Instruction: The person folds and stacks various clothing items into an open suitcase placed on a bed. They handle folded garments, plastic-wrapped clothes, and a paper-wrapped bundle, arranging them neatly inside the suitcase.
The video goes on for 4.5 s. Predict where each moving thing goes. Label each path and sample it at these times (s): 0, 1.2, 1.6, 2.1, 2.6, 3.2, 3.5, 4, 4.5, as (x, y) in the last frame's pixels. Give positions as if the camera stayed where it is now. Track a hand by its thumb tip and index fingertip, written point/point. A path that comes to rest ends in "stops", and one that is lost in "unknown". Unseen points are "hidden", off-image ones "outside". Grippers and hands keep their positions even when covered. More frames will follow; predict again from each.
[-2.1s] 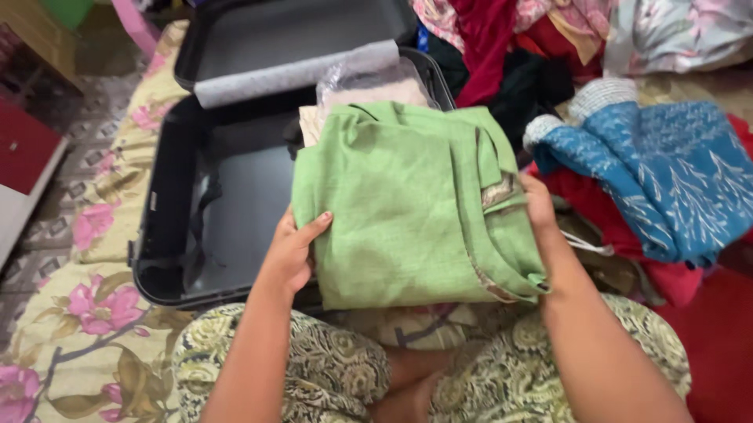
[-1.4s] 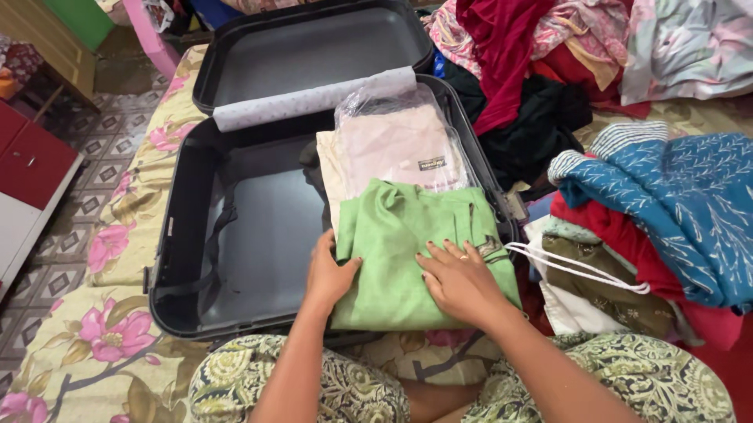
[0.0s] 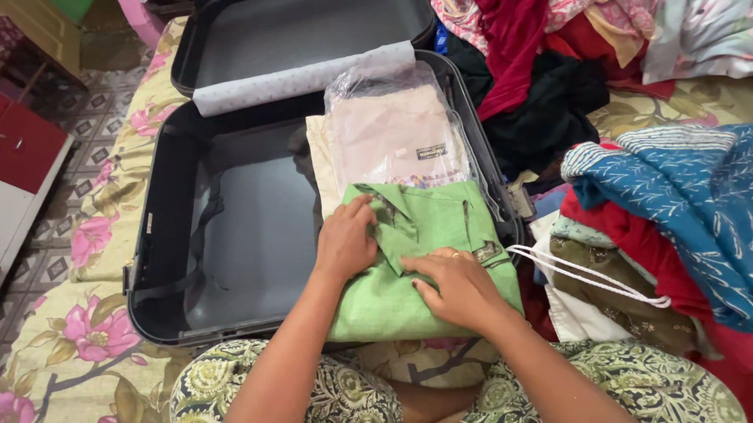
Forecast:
green folded shirt: (424, 256) (420, 254) (421, 255) (421, 259) (418, 256) (416, 259) (421, 264) (434, 269) (431, 246)
left hand: (366, 235)/(371, 219) (368, 214)/(353, 219) (347, 225)/(329, 208) (338, 220)/(344, 227) (351, 214)/(340, 214) (379, 244)/(367, 233) (449, 360)/(459, 275) (429, 328)/(473, 281) (440, 295)/(452, 255)
right hand: (417, 285)/(404, 258) (420, 282)/(407, 270) (421, 282)/(408, 270) (421, 284)/(407, 272) (421, 286)/(411, 271) (433, 275)/(436, 250) (476, 241)/(468, 230) (558, 213)/(553, 207) (555, 209)/(549, 206)

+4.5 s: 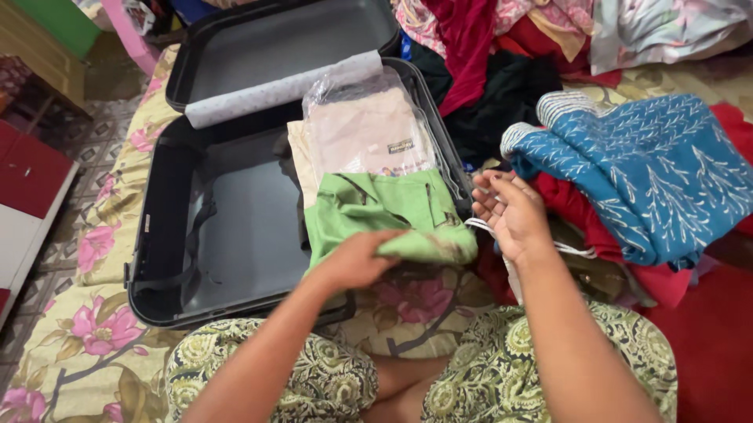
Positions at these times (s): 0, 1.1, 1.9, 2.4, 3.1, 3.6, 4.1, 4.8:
green folded shirt: (386, 217) (232, 81) (373, 149) (367, 145) (368, 146) (354, 154) stops
left hand: (399, 262)/(409, 228) (228, 67)/(227, 52) (383, 189)/(369, 157) (393, 168)/(375, 131) (409, 160)/(385, 124) (361, 222)/(353, 196) (103, 340)/(123, 328) outside
right hand: (498, 180)/(492, 178) (475, 174)/(464, 173) (473, 176)/(465, 172) (441, 168)/(435, 159) (440, 170)/(435, 159) (440, 167)/(429, 158) (322, 224)/(315, 215) outside

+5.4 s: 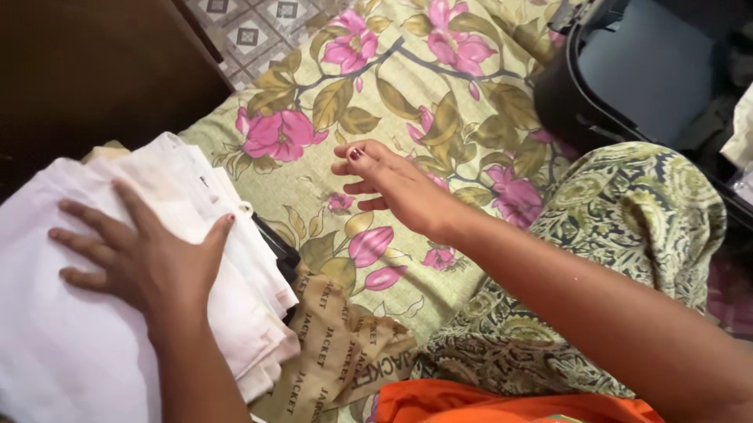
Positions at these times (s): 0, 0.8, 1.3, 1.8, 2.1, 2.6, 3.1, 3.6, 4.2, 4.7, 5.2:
lavender-white folded cloth: (100, 294) (100, 294) (77, 260) (123, 236) (105, 242) (79, 238) (284, 57) outside (732, 266) outside outside
left hand: (227, 220)/(115, 174) (279, 328)/(192, 278) (104, 311)/(107, 289) (68, 303)/outside (23, 302)/(2, 294) outside (346, 91)/outside outside outside outside outside
right hand: (357, 158)/(338, 155) (386, 157)/(357, 157) (408, 162)/(378, 161) (435, 173)/(400, 161) (457, 177)/(416, 162) (630, 154)/(549, 140) outside outside outside outside outside

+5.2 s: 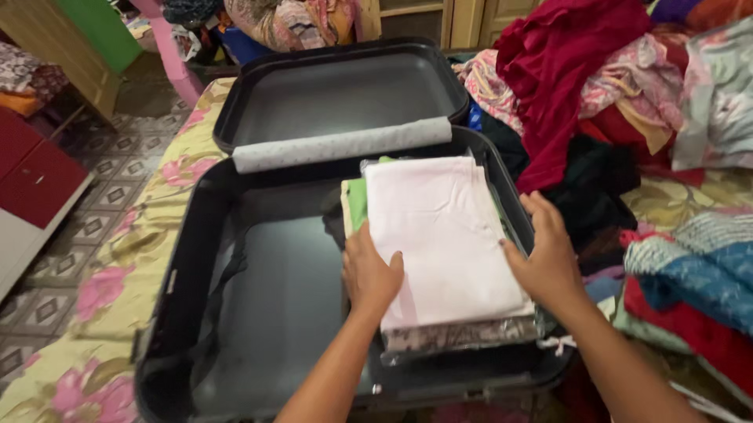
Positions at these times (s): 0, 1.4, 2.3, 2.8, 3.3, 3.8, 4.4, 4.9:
lavender-white folded cloth: (441, 241) (428, 230) (420, 211) (418, 214) (417, 214) (422, 213) (422, 216) (427, 210)
plastic-wrapped pink patterned garment: (461, 335) (461, 335) (415, 315) (425, 317) (434, 315) (423, 320) stops
left hand: (398, 251)/(364, 221) (413, 227)/(385, 194) (397, 254)/(352, 228) (379, 339)/(414, 277) (392, 341)/(402, 279) (414, 248)/(405, 224) (409, 211)/(399, 179) (416, 222)/(402, 187)
right hand: (506, 241)/(525, 196) (444, 257)/(447, 222) (440, 320)/(409, 242) (458, 339)/(429, 257) (439, 317)/(429, 250) (421, 270)/(425, 229) (420, 222)/(427, 185) (426, 227)/(440, 193)

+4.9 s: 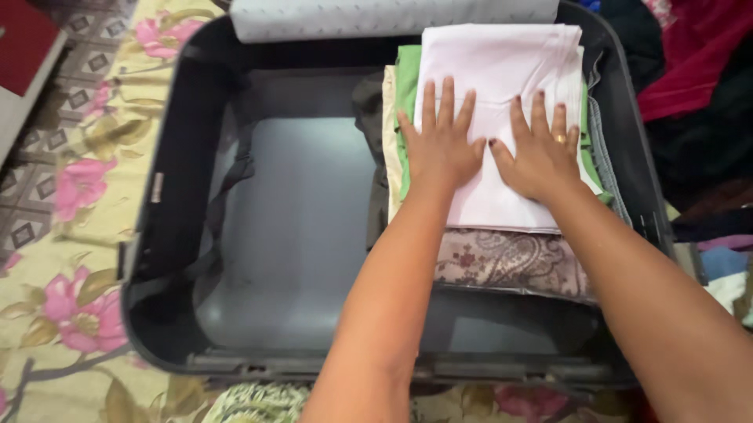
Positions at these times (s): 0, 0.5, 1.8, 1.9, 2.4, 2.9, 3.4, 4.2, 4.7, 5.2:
lavender-white folded cloth: (500, 123) (475, 160) stops
pale pink drawstring garment: hidden outside outside outside hidden outside (280, 208) (196, 218) (106, 373) (106, 373)
left hand: (484, 139)/(471, 89) (360, 314)/(346, 270) outside outside unknown
right hand: (492, 147)/(517, 101) (380, 270)/(397, 184) outside outside outside outside (369, 119)/(390, 79) (262, 292)/(235, 265) outside outside

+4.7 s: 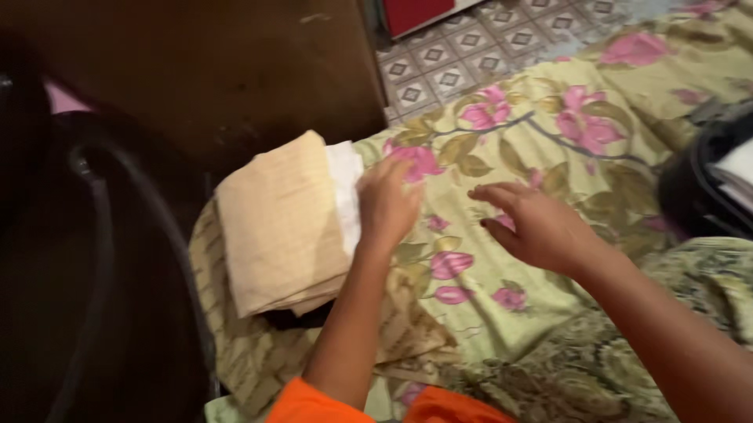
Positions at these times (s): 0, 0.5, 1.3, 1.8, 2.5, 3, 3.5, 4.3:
pale pink drawstring garment: (739, 167) (739, 167) (739, 167) (739, 167) (739, 167) (739, 167) outside outside
beige checked folded cloth: (280, 226) (244, 241) (231, 197) outside outside outside outside outside
left hand: (421, 187)/(412, 162) (304, 218)/(269, 183) (242, 179)/(240, 135) outside outside (704, 195)/(672, 162) (694, 209)/(671, 176) (711, 213)/(662, 178)
right hand: (488, 226)/(473, 190) (440, 260)/(430, 229) (531, 251)/(514, 222) outside/(742, 190) outside outside outside outside

